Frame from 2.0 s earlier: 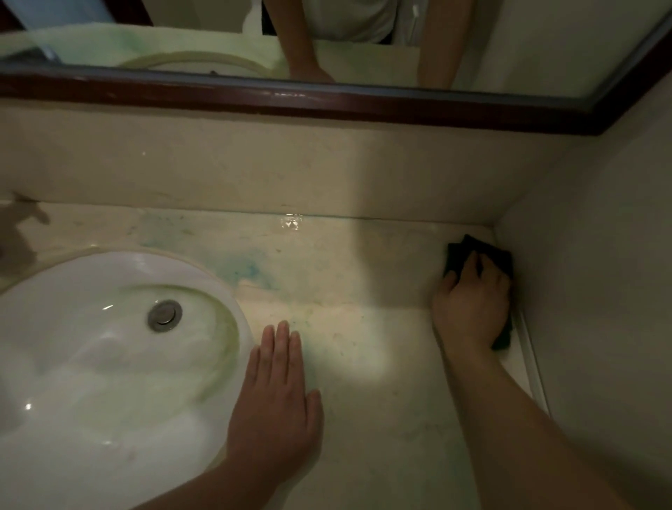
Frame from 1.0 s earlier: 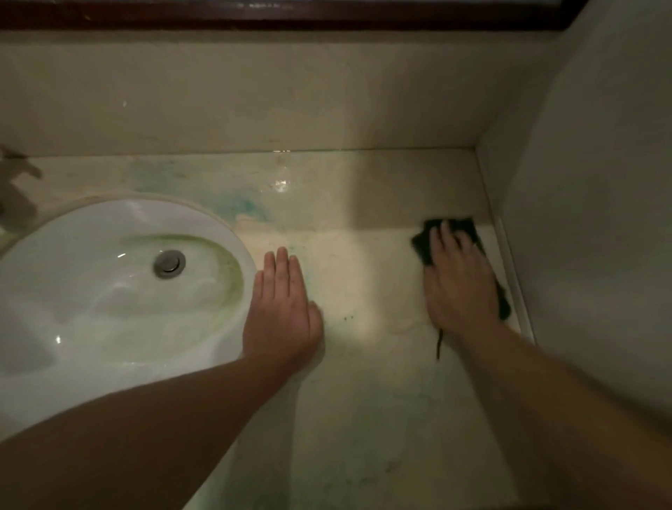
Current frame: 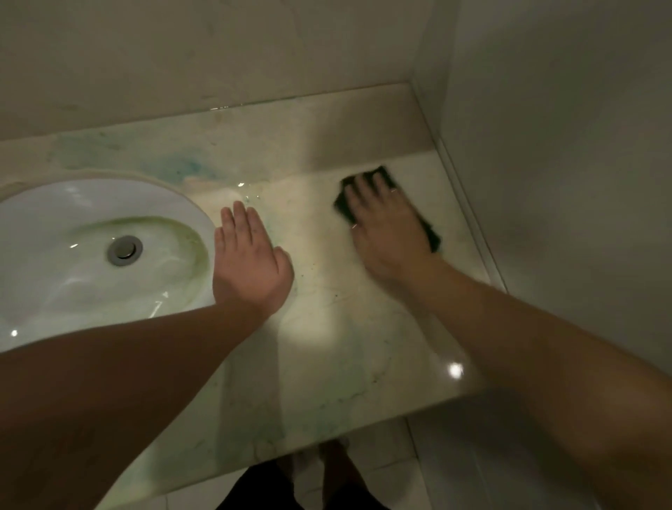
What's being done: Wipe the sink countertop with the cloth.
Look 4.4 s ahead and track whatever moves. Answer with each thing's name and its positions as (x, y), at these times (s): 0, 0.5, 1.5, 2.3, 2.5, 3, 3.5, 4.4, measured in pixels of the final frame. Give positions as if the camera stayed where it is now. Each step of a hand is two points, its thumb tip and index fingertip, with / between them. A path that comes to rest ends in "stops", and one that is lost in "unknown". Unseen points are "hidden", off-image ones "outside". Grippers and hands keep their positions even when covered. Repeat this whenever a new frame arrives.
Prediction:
dark green cloth: (386, 216) (460, 291) (306, 352) (258, 233) (282, 201) (203, 191) (55, 169) (107, 171)
left hand: (272, 249)/(245, 212) (266, 349)/(243, 303) (252, 368)/(231, 315) (273, 212)/(229, 199) (301, 184)/(268, 157) (213, 170)/(173, 151) (55, 141)/outside (110, 143)/(65, 132)
right hand: (355, 226)/(353, 189) (430, 286)/(437, 248) (304, 329)/(312, 285) (336, 232)/(353, 194) (340, 227)/(354, 192) (270, 175)/(297, 147) (255, 166)/(280, 137) (301, 162)/(311, 135)

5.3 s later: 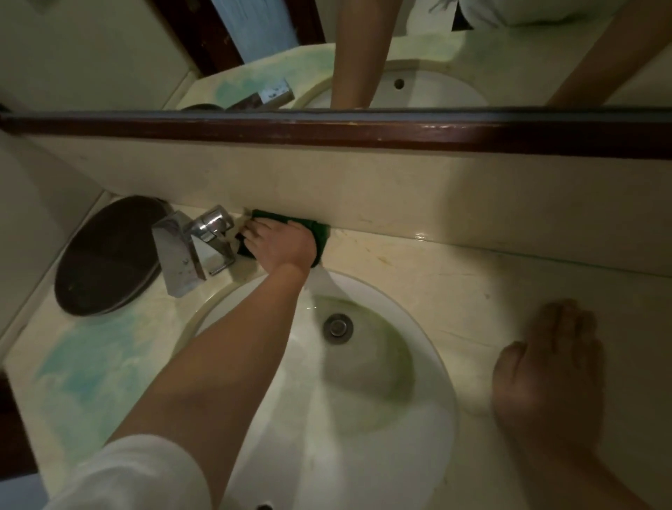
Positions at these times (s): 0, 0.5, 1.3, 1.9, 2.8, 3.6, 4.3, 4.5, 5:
dark green cloth: (284, 238) (432, 277) (552, 289) (500, 317) (639, 336) (669, 436) outside outside outside
left hand: (285, 227)/(252, 222) (441, 263)/(402, 239) (576, 279)/(512, 259) (525, 311)/(486, 266) (671, 347)/(669, 290) (539, 350)/(514, 312) (533, 339)/(491, 290) (542, 400)/(509, 339) outside/(510, 473)
right hand: (526, 349)/(561, 311) (527, 348)/(561, 310) outside outside outside (631, 433)/(655, 375) outside (624, 418)/(617, 353) outside

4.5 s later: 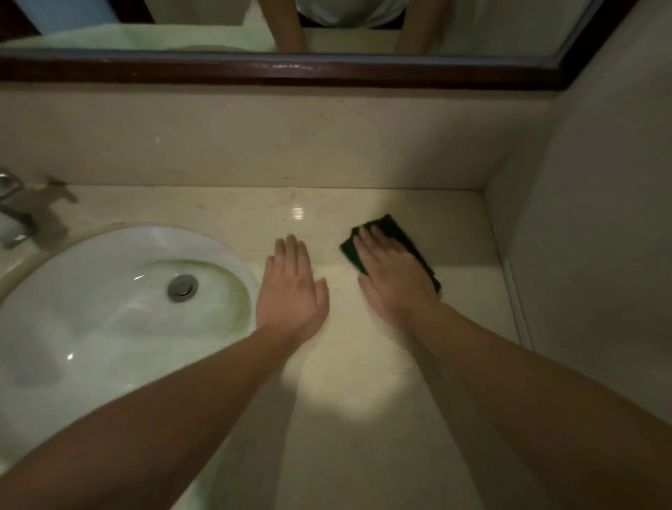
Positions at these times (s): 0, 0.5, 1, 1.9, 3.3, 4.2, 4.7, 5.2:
dark green cloth: (391, 263) (476, 386) (378, 506) outside (288, 509) outside (290, 509) outside
left hand: (316, 279)/(295, 244) (302, 379)/(290, 326) (294, 414)/(287, 360) (293, 415)/(287, 362) outside/(318, 443) (193, 502)/(179, 437) outside/(320, 440) outside/(188, 459)
right hand: (362, 275)/(361, 239) (455, 379)/(469, 333) outside/(345, 463) outside/(386, 470) (358, 478)/(378, 420) (360, 464)/(384, 409) (363, 466)/(387, 412) (245, 499)/(288, 440)

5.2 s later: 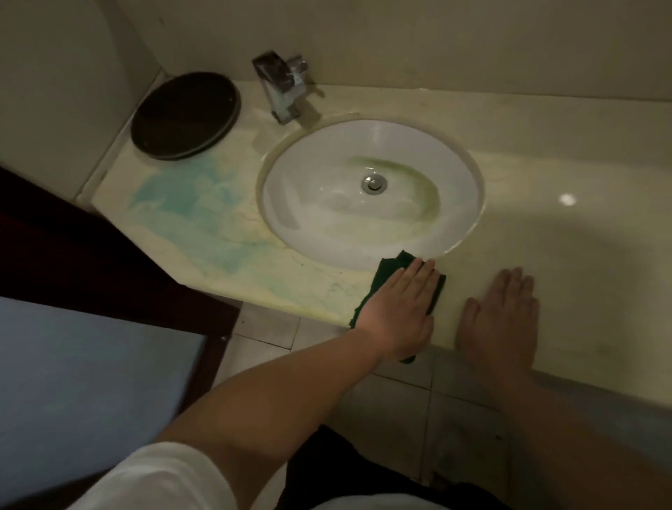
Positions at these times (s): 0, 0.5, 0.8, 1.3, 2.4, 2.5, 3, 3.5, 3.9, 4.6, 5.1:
dark green cloth: (397, 304) (246, 254) (235, 250) (238, 201) (248, 211) (244, 205) (202, 195) (202, 233) (210, 242) (297, 273) (202, 257)
left hand: (432, 310)/(432, 268) (266, 259)/(278, 227) (229, 231)/(234, 200) (175, 205)/(161, 184) stops
right hand: (477, 303)/(510, 274) (319, 263)/(351, 245) (271, 251)/(302, 224) (226, 202)/(253, 176) (238, 204)/(256, 178) (232, 199)/(255, 173) (168, 204)/(194, 185) (177, 260)/(187, 231) (180, 247)/(201, 220) (275, 251)/(307, 232) (174, 264)/(187, 235)

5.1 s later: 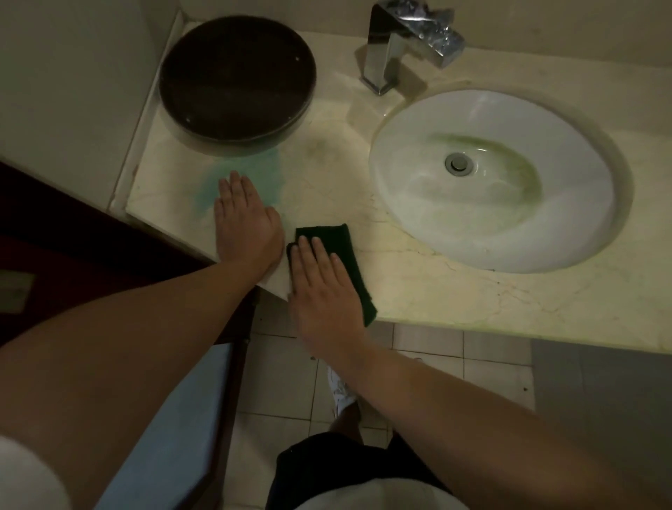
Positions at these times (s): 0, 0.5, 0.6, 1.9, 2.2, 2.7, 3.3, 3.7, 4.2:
dark green cloth: (331, 276) (403, 277) (348, 271) (318, 259) (245, 253) (228, 178) (282, 168) (296, 188) (290, 196)
dark round dish: (237, 79) (237, 79) (237, 79) (237, 79) (237, 79) (237, 79) (269, 76) (284, 79) (280, 82)
left hand: (262, 209)/(238, 178) (264, 209)/(238, 180) (262, 210)/(237, 180) (348, 255)/(321, 220) (262, 237)/(220, 225) (246, 160)/(206, 146) (302, 158)/(284, 143) (320, 183)/(311, 148) (314, 193)/(305, 157)
right hand: (296, 289)/(302, 248) (363, 272)/(388, 235) (307, 275)/(321, 233) (362, 220)/(366, 186) (339, 224)/(344, 193) (339, 223)/(344, 191) (338, 221)/(342, 189) (344, 221)/(344, 193) (344, 113)/(329, 103)

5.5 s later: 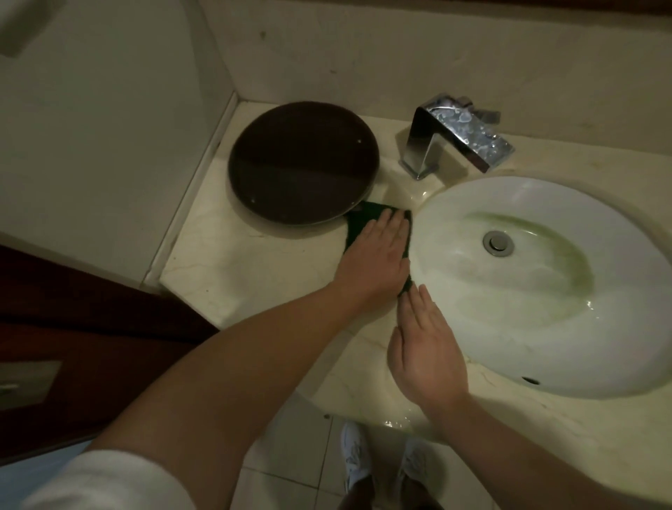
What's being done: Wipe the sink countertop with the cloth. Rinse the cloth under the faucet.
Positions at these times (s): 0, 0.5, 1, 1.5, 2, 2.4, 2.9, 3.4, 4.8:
dark green cloth: (378, 246) (289, 339) (235, 312) (371, 366) (507, 411) (481, 402) (387, 309) (493, 383) (648, 217)
left hand: (402, 256)/(400, 220) (312, 353)/(312, 307) (257, 305)/(231, 271) (339, 340)/(335, 300) (389, 330)/(365, 289) (386, 329)/(366, 286) (319, 310)/(302, 275) (320, 312)/(301, 278) (532, 208)/(536, 195)
right hand: (401, 329)/(406, 294) (404, 336)/(407, 297) (404, 331)/(405, 296) (398, 351)/(399, 306) (461, 382)/(498, 348) (435, 371)/(473, 338) (343, 316)/(346, 276) (466, 352)/(458, 341) outside/(638, 148)

